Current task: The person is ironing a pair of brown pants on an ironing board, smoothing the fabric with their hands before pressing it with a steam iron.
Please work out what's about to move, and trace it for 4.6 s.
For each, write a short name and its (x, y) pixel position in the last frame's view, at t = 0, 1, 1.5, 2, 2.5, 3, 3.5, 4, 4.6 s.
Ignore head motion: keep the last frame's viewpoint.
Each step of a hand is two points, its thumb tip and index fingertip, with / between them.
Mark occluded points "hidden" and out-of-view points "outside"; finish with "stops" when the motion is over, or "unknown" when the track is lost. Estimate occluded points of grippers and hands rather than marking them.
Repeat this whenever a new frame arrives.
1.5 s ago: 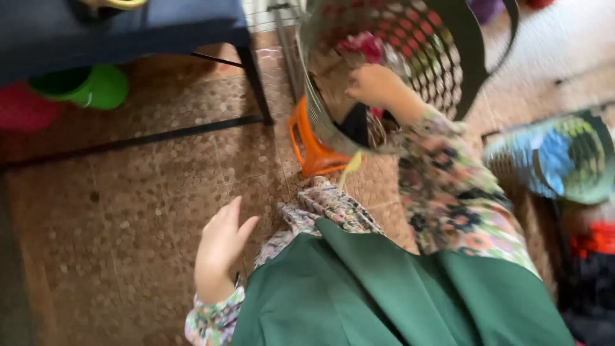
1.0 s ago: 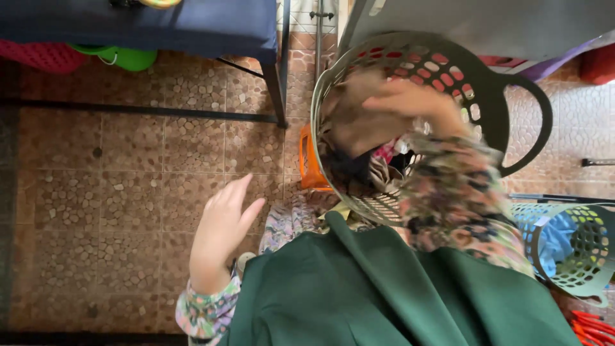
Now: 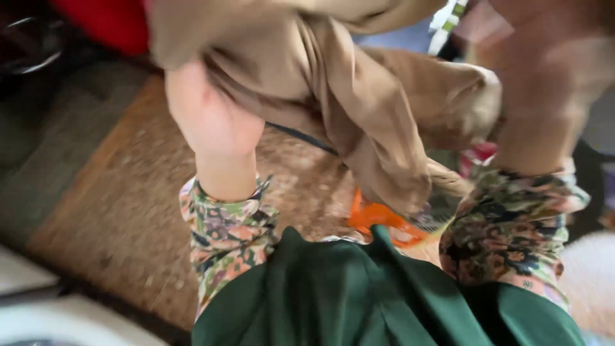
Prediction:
brown pants: (341, 91) (11, 151) outside outside outside outside outside outside outside
left hand: (188, 46)/(188, 2) outside outside outside outside outside outside outside outside
right hand: (592, 108)/(562, 84) outside outside outside outside outside outside (171, 7)/outside (109, 39)/(102, 47)

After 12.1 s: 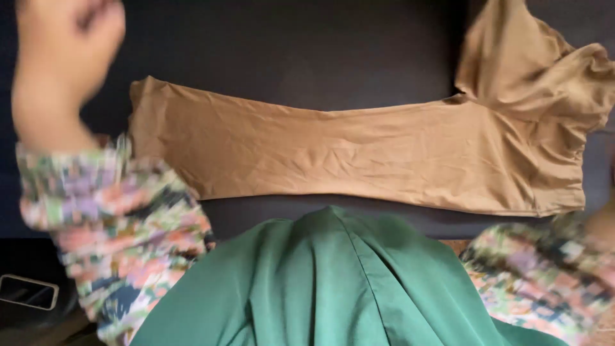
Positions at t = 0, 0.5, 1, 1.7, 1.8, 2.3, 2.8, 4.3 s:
brown pants: (404, 154) (369, 150) (366, 162) (359, 142) (357, 143) (373, 158) (359, 148) (336, 154)
left hand: (110, 39)/(102, 20) (131, 172)/(120, 186) (117, 190)/(91, 184) (63, 104)/(51, 108) (71, 94)/(54, 96) (79, 156)/(63, 162) (87, 157)/(71, 166) (141, 104)/(138, 91)

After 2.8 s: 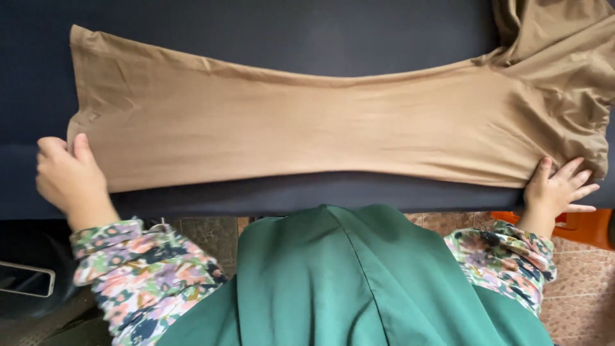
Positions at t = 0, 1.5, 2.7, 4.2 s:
brown pants: (384, 125) (356, 129) (377, 124) (399, 123)
left hand: (81, 138)/(65, 149) (138, 77)/(134, 60) (453, 178)/(468, 158) (518, 118)/(516, 102)
right hand: (547, 157)/(579, 159) (424, 112)/(441, 83) (593, 130)/(590, 127) (540, 156)/(556, 123)

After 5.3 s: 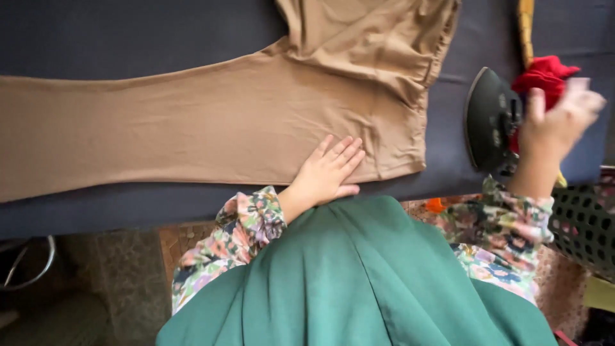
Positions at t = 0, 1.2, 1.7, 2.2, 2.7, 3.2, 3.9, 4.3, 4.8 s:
brown pants: (221, 120) (221, 120) outside outside outside outside outside outside outside
steam iron with red cloth-wrapped handle: (509, 117) (402, 59) outside outside outside outside outside outside outside
left hand: (357, 188)/(363, 150) outside outside outside outside outside outside outside outside
right hand: (538, 93)/(569, 81) (420, 38)/(412, 21) outside outside outside outside outside outside outside

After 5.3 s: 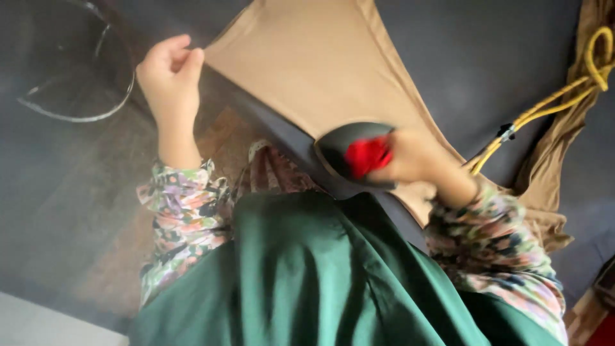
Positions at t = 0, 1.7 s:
brown pants: (351, 86) (376, 134)
steam iron with red cloth-wrapped handle: (360, 154) (474, 182)
left hand: (197, 50)/(188, 39) (132, 20)/(126, 20)
right hand: (373, 173)/(394, 162) (481, 176)/(487, 174)

